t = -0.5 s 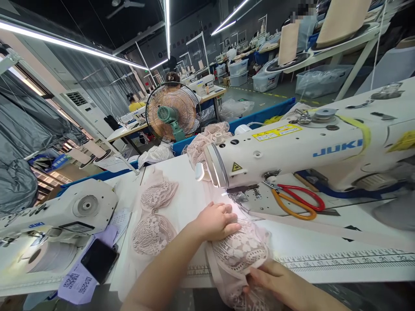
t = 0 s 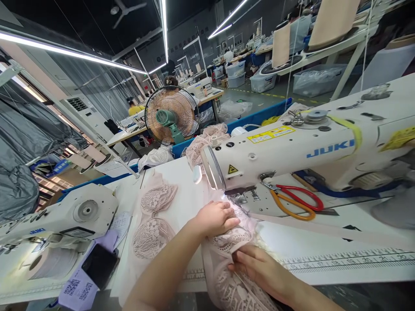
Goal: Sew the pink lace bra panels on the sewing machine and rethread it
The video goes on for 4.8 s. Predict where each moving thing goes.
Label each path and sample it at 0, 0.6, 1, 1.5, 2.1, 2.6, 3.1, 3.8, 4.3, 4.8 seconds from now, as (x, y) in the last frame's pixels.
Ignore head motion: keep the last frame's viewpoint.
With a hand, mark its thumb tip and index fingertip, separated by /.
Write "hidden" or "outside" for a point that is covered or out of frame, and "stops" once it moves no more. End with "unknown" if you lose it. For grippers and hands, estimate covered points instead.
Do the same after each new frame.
pink lace bra panel: (230, 253) (223, 248) (219, 249) (215, 259) (216, 257) (212, 244) (211, 240) (210, 232) (208, 226) (211, 224)
left hand: (239, 222)/(234, 213) (237, 220)/(230, 206) (234, 225)/(225, 206) (226, 242)/(229, 242) (233, 237)/(242, 230) (226, 220)/(232, 218) (225, 219)/(233, 214) (221, 208)/(227, 205) (216, 200)/(221, 198) (217, 200)/(218, 209)
right hand: (236, 251)/(228, 255) (229, 244)/(216, 238) (222, 239)/(210, 237) (251, 225)/(235, 208) (249, 227)/(251, 234) (242, 217)/(243, 223) (244, 218)/(237, 218) (242, 218)/(244, 224) (243, 218)/(242, 223) (245, 226)/(241, 206)

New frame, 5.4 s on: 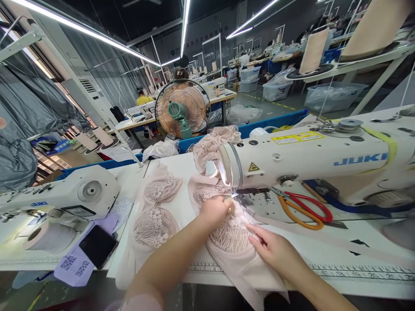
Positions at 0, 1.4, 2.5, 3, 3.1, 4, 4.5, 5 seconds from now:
pink lace bra panel: (226, 227) (230, 234) (231, 239) (232, 239) (231, 239) (234, 235) (233, 230) (233, 222)
left hand: (227, 211)/(230, 206) (236, 217)/(235, 216) (245, 223)/(238, 209) (248, 227)/(240, 207) (248, 227)/(240, 207) (249, 224)/(239, 205) (242, 219)/(235, 200) (235, 259)/(232, 217)
right hand: (251, 235)/(243, 226) (249, 235)/(240, 220) (249, 230)/(241, 221) (249, 231)/(239, 221) (249, 231)/(239, 220) (249, 223)/(239, 214) (250, 221)/(243, 211) (256, 235)/(250, 235)

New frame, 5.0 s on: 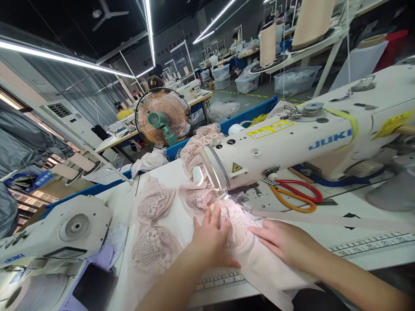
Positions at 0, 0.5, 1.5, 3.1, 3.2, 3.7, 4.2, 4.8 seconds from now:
pink lace bra panel: (233, 226) (230, 222) (225, 210) (221, 204) (222, 207) (212, 197) (206, 191) (205, 188)
left hand: (242, 268)/(231, 221) (232, 254)/(224, 217) (219, 228)/(219, 203) unknown
right hand: (258, 235)/(252, 236) (254, 229)/(254, 234) (244, 216)/(244, 221) (245, 221)/(237, 215) (248, 225)/(240, 220) (274, 254)/(270, 253) (262, 239)/(252, 231) (251, 229)/(242, 219)

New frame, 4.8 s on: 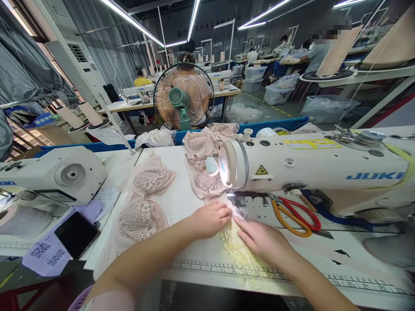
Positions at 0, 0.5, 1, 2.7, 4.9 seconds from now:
pink lace bra panel: (207, 179) (206, 178) (204, 175) (209, 140) (209, 140)
left hand: (225, 222)/(229, 219) (227, 232)/(230, 220) (223, 217)/(226, 207) (135, 203)/(128, 202) unknown
right hand: (241, 230)/(233, 218) (241, 229)/(233, 215) (236, 222)/(233, 208) unknown

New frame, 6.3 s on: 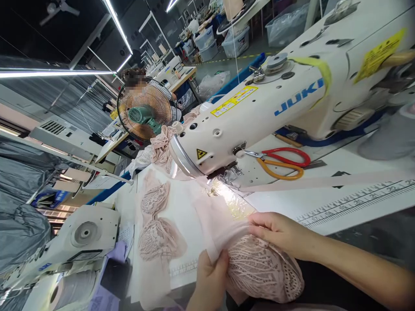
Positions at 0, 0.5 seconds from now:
left hand: (227, 248)/(228, 241) (244, 237)/(255, 239)

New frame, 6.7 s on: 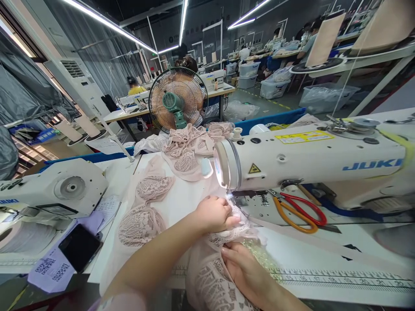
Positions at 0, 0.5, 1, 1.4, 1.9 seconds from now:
pink lace bra panel: (217, 255) (214, 250) (207, 241) (213, 255) (217, 250)
left hand: (240, 221)/(230, 212) (235, 220)/(223, 212) (220, 213)/(225, 200) (230, 245)/(224, 238) (245, 249)/(240, 218)
right hand: (222, 246)/(209, 231) (217, 244)/(211, 236) (209, 253)/(200, 232) (254, 237)/(243, 221) (249, 233)/(243, 235)

